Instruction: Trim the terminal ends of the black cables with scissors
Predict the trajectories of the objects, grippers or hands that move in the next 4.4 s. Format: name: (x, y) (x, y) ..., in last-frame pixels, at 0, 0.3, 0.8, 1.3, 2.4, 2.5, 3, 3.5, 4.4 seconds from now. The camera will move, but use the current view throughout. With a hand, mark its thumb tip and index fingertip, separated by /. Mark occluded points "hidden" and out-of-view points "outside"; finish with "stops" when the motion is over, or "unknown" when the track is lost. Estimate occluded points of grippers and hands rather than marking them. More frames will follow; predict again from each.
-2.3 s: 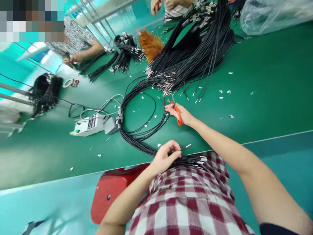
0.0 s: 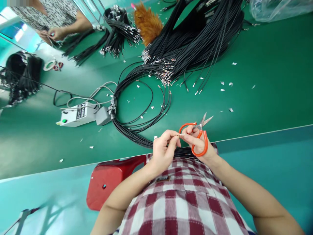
orange-handled scissors: (198, 133) (203, 130) (202, 131) (203, 142) (194, 145) (194, 145) (201, 135) (198, 139) (206, 132)
left hand: (178, 137)/(180, 140) (180, 138)/(181, 140) (179, 137)/(182, 140) (179, 132)/(176, 134) (181, 132)/(177, 136) (180, 131)/(176, 135) (187, 138)/(183, 144) (191, 147)/(185, 152) (188, 143)/(183, 147)
right hand: (183, 135)/(188, 134) (188, 132)/(191, 132) (186, 133)/(193, 133) (185, 141)/(192, 141) (178, 145)/(192, 150) (180, 146)/(193, 152) (189, 137)/(194, 137) (193, 145)/(194, 146) (190, 143)/(197, 137)

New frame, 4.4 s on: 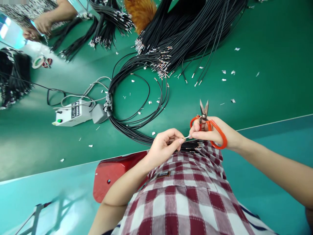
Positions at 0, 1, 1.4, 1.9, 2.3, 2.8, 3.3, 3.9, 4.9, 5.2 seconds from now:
orange-handled scissors: (206, 126) (204, 128) (205, 125) (203, 144) (199, 141) (199, 141) (202, 147) (208, 136) (208, 143) (207, 144)
left hand: (188, 139)/(183, 142) (182, 135)/(182, 138) (182, 134)/(182, 138) (181, 127)/(179, 131) (184, 129)/(180, 134) (183, 130)/(180, 135) (183, 131)/(181, 136) (186, 144)/(191, 146) (187, 149)/(191, 150) (187, 149)/(191, 149)
right hand: (190, 138)/(197, 132) (187, 132)/(195, 130) (186, 131)/(196, 127) (187, 142)/(198, 144) (180, 144)/(198, 145) (180, 141)/(196, 145) (185, 146)/(197, 150) (194, 140)/(197, 140) (196, 146)/(197, 148) (194, 145)/(197, 147)

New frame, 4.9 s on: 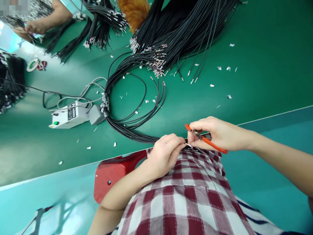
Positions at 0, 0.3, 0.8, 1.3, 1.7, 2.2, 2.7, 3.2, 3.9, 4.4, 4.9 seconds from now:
orange-handled scissors: (204, 138) (203, 139) (201, 139) (197, 144) (199, 135) (206, 114) (195, 116) (191, 117) (192, 123) (181, 126) (181, 125)
black cable with stripped end: (137, 135) (137, 135) (137, 135) (137, 141) (138, 135) (133, 134) (131, 134) (130, 133) (131, 133) (128, 133) (128, 132)
left hand: (184, 145)/(188, 146) (184, 145)/(187, 146) (183, 146)/(187, 147) (183, 146)/(185, 147) (184, 149)/(187, 151) (175, 130)/(174, 131) (176, 122)/(172, 125) (171, 122)/(169, 120) (169, 123)/(172, 117) (164, 122)/(168, 115) (165, 122)/(168, 115)
right hand: (192, 142)/(194, 144) (190, 141)/(193, 144) (191, 142)/(194, 145) (192, 142)/(195, 145) (189, 148)/(192, 143) (193, 118)/(197, 114) (177, 120)/(186, 118) (173, 120)/(181, 118) (176, 124)/(180, 123) (172, 128)/(184, 124) (171, 129)/(184, 127)

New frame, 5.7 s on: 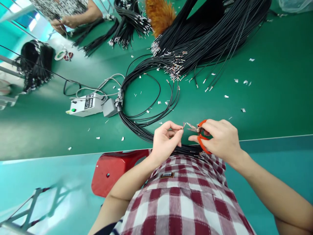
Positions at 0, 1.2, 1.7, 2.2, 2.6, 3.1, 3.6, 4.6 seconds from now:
orange-handled scissors: (200, 133) (194, 128) (211, 121) (213, 120) (223, 124) (219, 126) (207, 137) (214, 130)
black cable with stripped end: (144, 132) (143, 131) (153, 124) (154, 118) (154, 118) (154, 118) (154, 118) hidden
left hand: (186, 129)/(181, 131) (180, 124)/(180, 127) (147, 87)/(144, 89) (193, 147)/(193, 150) (190, 132)/(191, 132) (202, 133)/(199, 135) (194, 126)/(192, 128) (198, 130)/(191, 132)
right hand: (190, 134)/(201, 132) (186, 129)/(194, 125) (196, 118)/(203, 124) (201, 116)/(205, 124) (215, 122)/(208, 123) (207, 125)/(207, 131) (195, 134)/(202, 136) (197, 129)/(198, 134)

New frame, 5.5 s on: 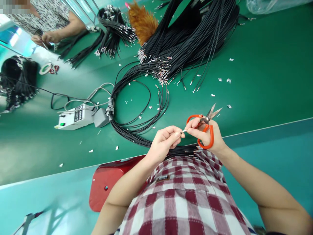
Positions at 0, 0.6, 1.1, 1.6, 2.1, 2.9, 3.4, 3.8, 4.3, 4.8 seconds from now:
orange-handled scissors: (204, 126) (203, 145) (201, 144) (198, 145) (212, 133) (203, 135) (214, 108) (210, 110) (205, 124) (204, 123)
left hand: (183, 131)/(184, 136) (187, 131)/(181, 134) (187, 132)/(182, 136) (185, 131)/(181, 135) (192, 137)/(188, 142) (195, 149)/(190, 152) (179, 129)/(176, 131) (184, 130)/(180, 132) (184, 132)/(185, 133) (185, 130)/(184, 131)
right hand: (186, 129)/(192, 128) (186, 145)/(198, 148) (183, 146)/(196, 149) (182, 144)/(196, 149) (196, 136)/(199, 135) (194, 147)/(197, 143) (198, 116)/(202, 112) (199, 110)/(200, 109) (186, 130)/(196, 127) (185, 127)/(195, 124)

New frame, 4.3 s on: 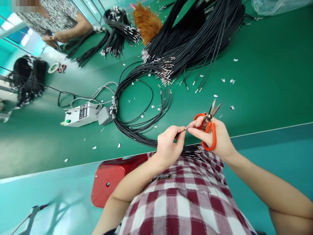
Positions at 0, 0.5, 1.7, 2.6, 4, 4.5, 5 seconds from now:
orange-handled scissors: (207, 125) (205, 124) (205, 117) (197, 125) (189, 130) (190, 132) (191, 134)
left hand: (185, 131)/(186, 132) (187, 130)/(185, 131) (181, 131)/(180, 135) (181, 128)/(180, 119) (175, 127)/(176, 122) (177, 128)/(178, 123) (175, 127)/(177, 121)
right hand: (188, 129)/(198, 127) (186, 127)/(197, 124) (189, 117)/(196, 114) (181, 126)/(189, 127) (182, 131)/(191, 127) (183, 132)/(194, 130) (183, 132)/(192, 135)

